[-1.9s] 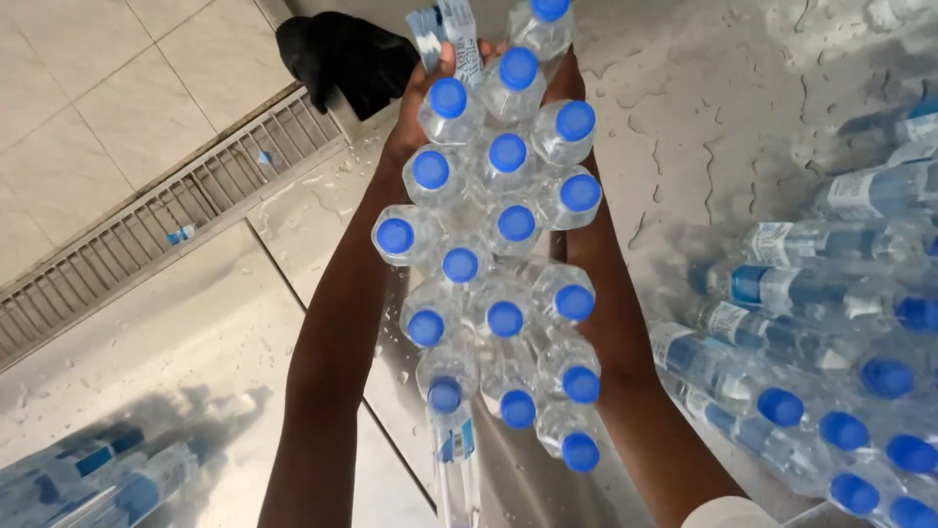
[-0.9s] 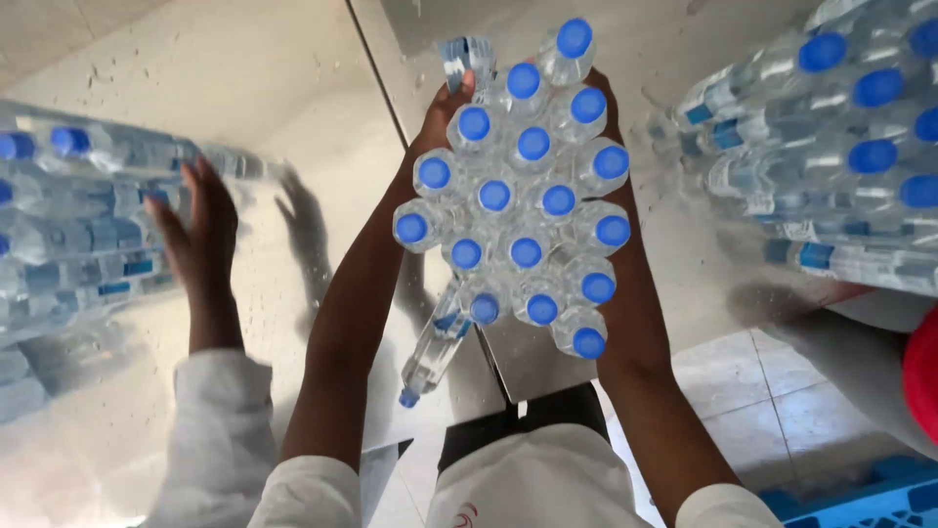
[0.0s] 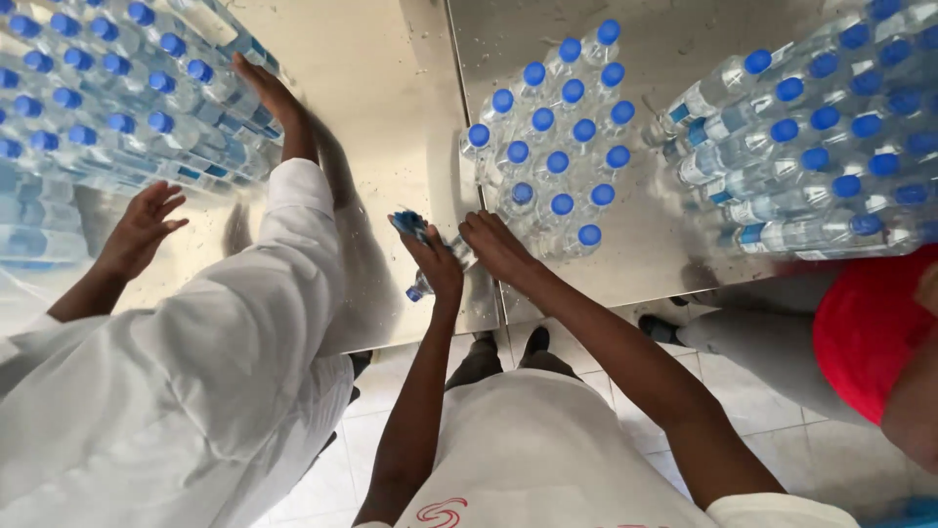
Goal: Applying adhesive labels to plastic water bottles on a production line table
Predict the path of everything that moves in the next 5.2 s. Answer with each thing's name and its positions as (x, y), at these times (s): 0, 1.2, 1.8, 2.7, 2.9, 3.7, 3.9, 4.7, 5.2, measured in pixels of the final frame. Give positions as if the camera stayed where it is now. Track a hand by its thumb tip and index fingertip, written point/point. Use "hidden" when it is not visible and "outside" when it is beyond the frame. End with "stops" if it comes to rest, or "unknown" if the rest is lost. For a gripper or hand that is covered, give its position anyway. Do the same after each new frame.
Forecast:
stack of blue and white labels: (412, 226) (436, 354) (477, 321) (598, 327) (614, 332) (574, 333) (567, 326) (513, 337) (528, 336)
clear water bottle with blue cap: (575, 241) (575, 241) (575, 241) (575, 241) (575, 241) (575, 241) (575, 241) (602, 236) (728, 208)
clear water bottle with blue cap: (447, 264) (446, 257) (538, 267) (533, 245) stops
blue and white bottle label: hidden hidden hidden hidden (640, 318) (652, 233) (649, 230) (596, 238) (704, 215)
left hand: (426, 223)/(394, 214) (420, 355)/(438, 323) (470, 312)/(495, 300) (601, 316)/(621, 327) (620, 327)/(639, 328) (577, 325)/(595, 319) (571, 315)/(588, 309) (516, 325)/(538, 329) (532, 325)/(553, 329)
right hand: (471, 242)/(469, 243) (448, 273)/(419, 252) (508, 277)/(562, 249) (637, 294)/(635, 279) (628, 316)/(634, 302) (661, 234)/(658, 219) (664, 237)/(662, 221) (575, 258)/(620, 225) (675, 212)/(738, 221)

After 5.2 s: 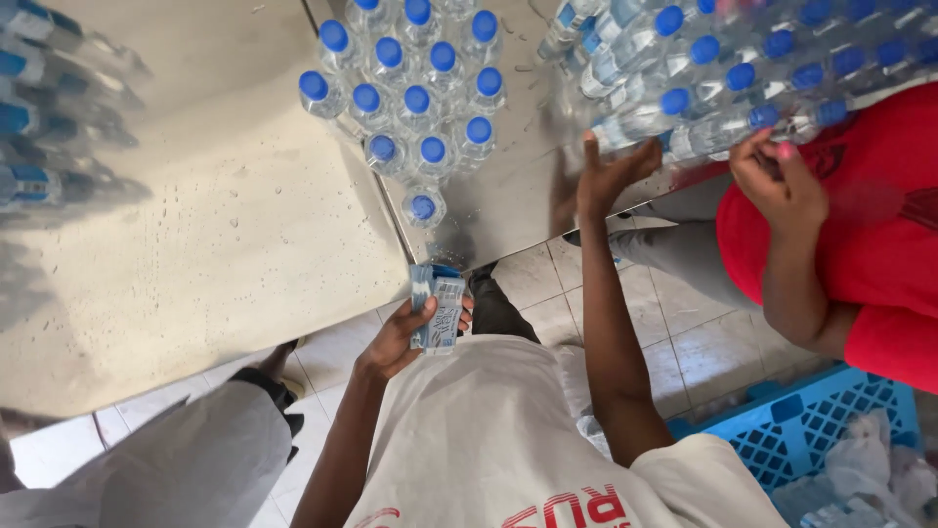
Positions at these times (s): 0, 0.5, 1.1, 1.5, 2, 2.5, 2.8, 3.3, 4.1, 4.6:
stack of blue and white labels: (437, 307) (431, 310) (476, 306) (464, 304) (452, 304) (443, 305) (445, 305) (440, 308) (466, 298) (448, 299)
clear water bottle with blue cap: (472, 142) (477, 143) (506, 192) (506, 192) (506, 188) (511, 177) (606, 117) (614, 93) stops
clear water bottle with blue cap: (424, 208) (424, 208) (424, 208) (424, 208) (424, 208) (424, 208) (424, 208) (440, 210) (498, 196) (498, 196)
blue and white bottle label: hidden hidden (490, 307) (517, 198) (501, 190) (501, 181) (584, 129) (590, 108) stops
blue and white bottle label: hidden hidden hidden hidden hidden hidden hidden hidden (478, 287) (495, 195)
left hand: (436, 296)/(466, 291) (427, 296)/(461, 290) (480, 295)/(507, 294) (462, 297)/(492, 292) (449, 296)/(477, 290) (442, 293)/(467, 286) (446, 293)/(472, 290) (436, 295)/(464, 289) (458, 294)/(488, 292) (442, 292)/(473, 283)
right hand: (586, 134)/(651, 133) (464, 170)/(495, 128) (495, 293)/(500, 279) (539, 179)/(535, 159) (495, 210)/(536, 162) (487, 193)/(533, 156) (558, 142)/(634, 128) (422, 227)/(453, 187) (495, 271)/(493, 259) (525, 205)/(522, 174)

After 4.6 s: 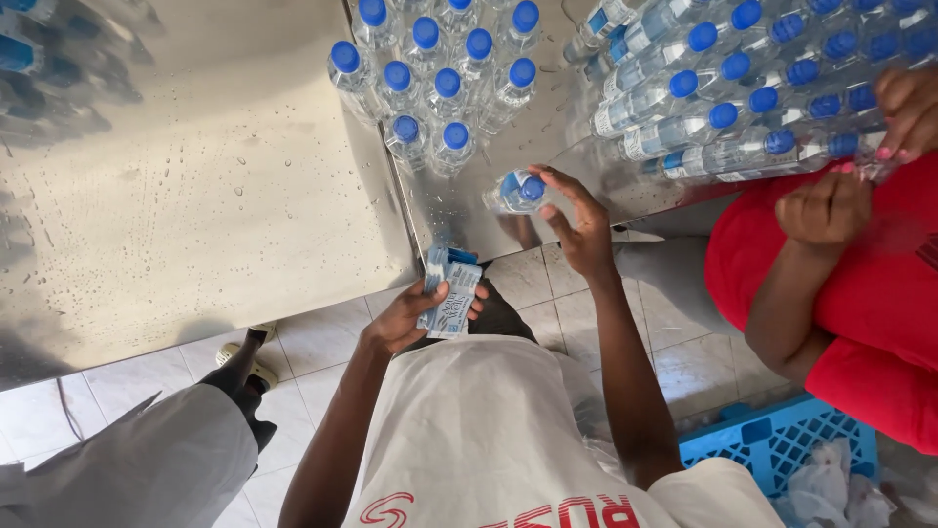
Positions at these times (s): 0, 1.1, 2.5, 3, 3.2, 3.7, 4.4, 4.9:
stack of blue and white labels: (450, 292) (441, 296) (453, 295) (427, 297) (425, 295) (416, 306) (408, 306) (402, 311)
clear water bottle with blue cap: (514, 194) (619, 153) (637, 146) stops
clear water bottle with blue cap: (451, 148) (451, 148) (451, 148) (451, 148) (451, 148) (493, 200) stops
blue and white bottle label: (517, 191) (594, 160) (610, 153) stops
blue and white bottle label: hidden hidden (481, 278) (496, 200) (503, 194) (499, 199) (486, 197) (481, 198)
left hand: (446, 284)/(476, 279) (439, 286)/(466, 284) (446, 291)/(477, 284) (423, 291)/(455, 280) (421, 288)/(452, 279) (410, 299)/(443, 292) (402, 298)/(435, 291) (397, 300)/(431, 292)
right hand: (539, 205)/(540, 174) (567, 163)/(647, 158) (494, 264)/(490, 244) (521, 199)/(512, 190) (497, 221)/(540, 172) (481, 224)/(534, 170) (477, 217)/(520, 163) (460, 218)/(514, 169)

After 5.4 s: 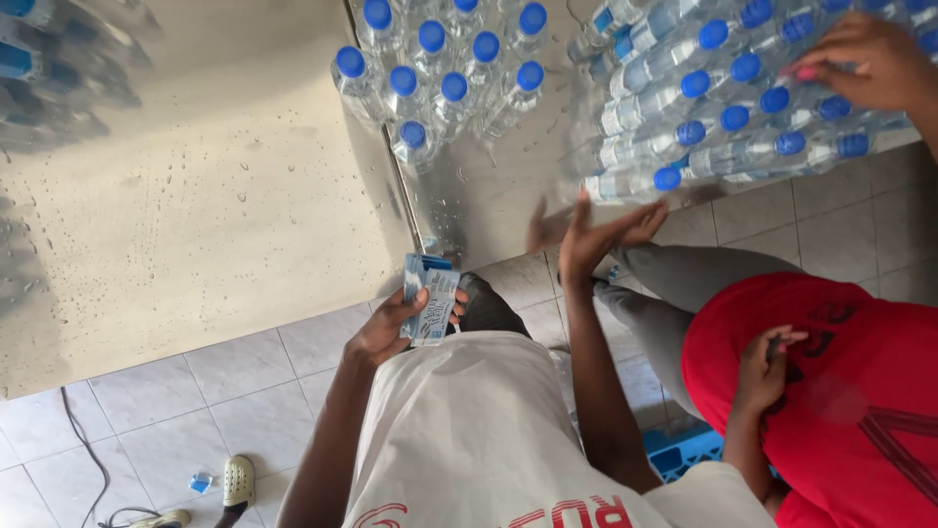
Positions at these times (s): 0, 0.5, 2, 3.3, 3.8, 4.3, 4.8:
stack of blue and white labels: (431, 299) (438, 275) (388, 293) (419, 286) (408, 289) (400, 291) (389, 296)
clear water bottle with blue cap: (627, 185) (643, 150) hidden hidden hidden hidden hidden
clear water bottle with blue cap: (511, 100) (511, 100) (505, 175) (499, 187) stops
blue and white bottle label: (604, 188) (613, 153) hidden hidden hidden hidden hidden
blue and white bottle label: hidden hidden hidden (516, 177) (517, 188) (501, 184) (486, 185)
left hand: (428, 289)/(457, 284) (433, 270)/(459, 240) (380, 284)/(421, 285) (415, 274)/(446, 272) (403, 272)/(436, 268) (394, 279)/(427, 273) (387, 282)/(417, 277)
right hand: (579, 193)/(660, 200) (536, 117)/(552, 79) (478, 190)/(519, 164) (535, 148)/(525, 130) (545, 172)/(544, 153) (501, 217)/(537, 169) (473, 204)/(515, 171)

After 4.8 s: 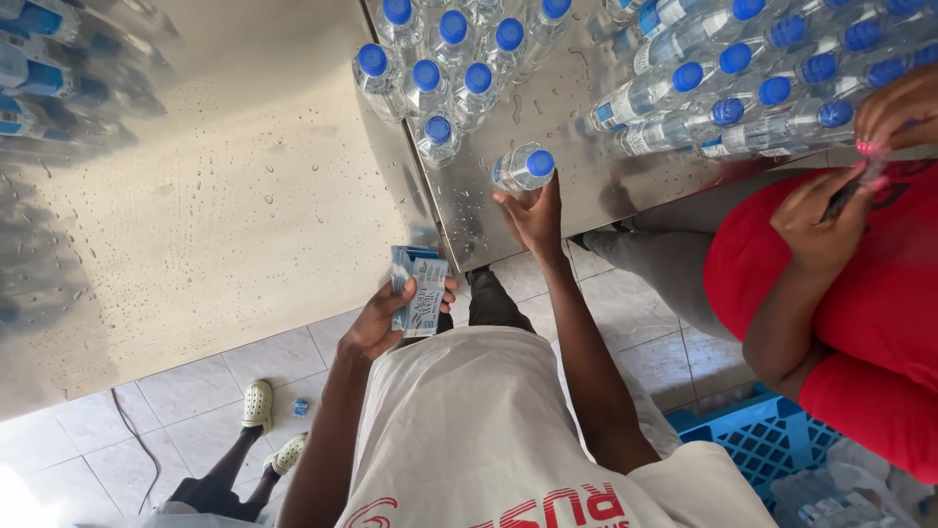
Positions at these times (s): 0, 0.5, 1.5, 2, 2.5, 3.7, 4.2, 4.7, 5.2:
stack of blue and white labels: (419, 290) (422, 291) (436, 284) (434, 290) (428, 278) (415, 277) (394, 287) (409, 288) (403, 295)
clear water bottle with blue cap: (522, 169) (627, 139) (628, 148) (628, 148) (628, 148) (628, 148) (628, 148) (628, 148) hidden
clear water bottle with blue cap: (437, 142) (437, 142) (494, 181) (593, 198) (491, 189) (491, 189) (498, 184) (595, 195) (625, 149)
blue and white bottle label: (510, 173) (598, 146) (605, 154) (605, 154) (605, 154) (605, 154) (605, 154) (605, 154) hidden
blue and white bottle label: hidden hidden hidden hidden hidden (490, 189) (483, 188) (576, 196) (601, 154)
left hand: (417, 277)/(445, 270) (419, 274)/(450, 273) (430, 278)/(468, 275) (429, 279)/(464, 279) (424, 269)/(460, 268) (411, 271)/(443, 264) (389, 277)/(423, 266) (406, 272)/(441, 268) (397, 281)/(432, 274)
right hand: (496, 193)/(538, 156) (584, 148)/(670, 149) (478, 189)/(523, 157) (580, 199)/(629, 184) (475, 255)/(499, 222) (485, 218)/(524, 162) (470, 211)/(518, 167) (564, 198)/(618, 185) (526, 198)/(571, 189)

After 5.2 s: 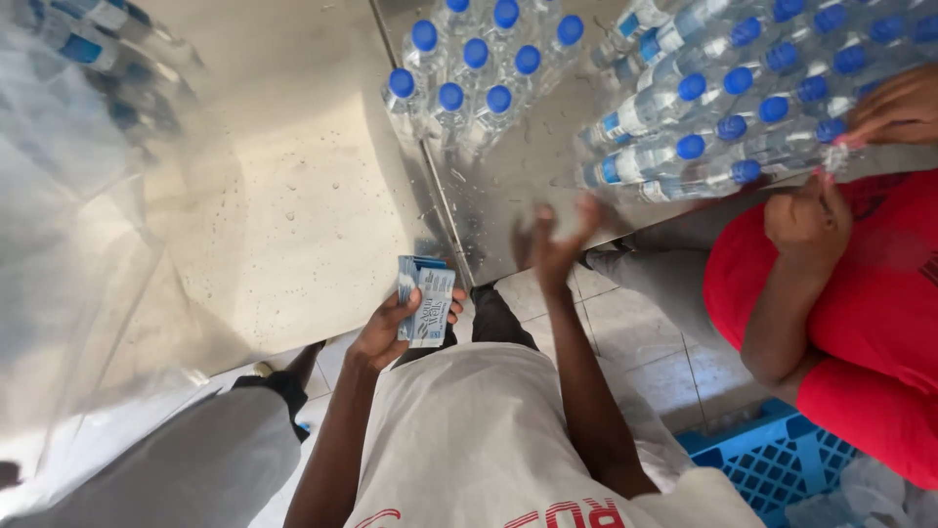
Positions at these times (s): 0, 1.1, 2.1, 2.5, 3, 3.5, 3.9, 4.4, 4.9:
stack of blue and white labels: (427, 301) (442, 305) (429, 297) (423, 297) (416, 297) (407, 293) (403, 296) (422, 296) (402, 305)
clear water bottle with blue cap: (485, 120) (485, 120) (485, 120) (485, 120) (485, 120) (491, 188) (491, 184) (588, 195) (624, 202)
blue and white bottle label: hidden (464, 290) (491, 146) stops
blue and white bottle label: hidden hidden (505, 191) (516, 203) (497, 195) (488, 188) (480, 189) (569, 198) (599, 203)
left hand: (421, 286)/(453, 281) (438, 301)/(469, 295) (423, 284)/(458, 277) (417, 286)/(451, 271) (410, 286)/(443, 264) (403, 281)/(433, 255) (399, 283)/(431, 264) (420, 278)/(450, 272) (397, 290)/(433, 282)
right hand: (541, 209)/(584, 199) (465, 297)/(465, 276) (542, 175)/(526, 153) (536, 191)/(521, 171) (523, 181)/(509, 160) (492, 213)/(521, 162) (474, 214)/(508, 174) (558, 198)/(624, 192) (539, 156)/(578, 134)

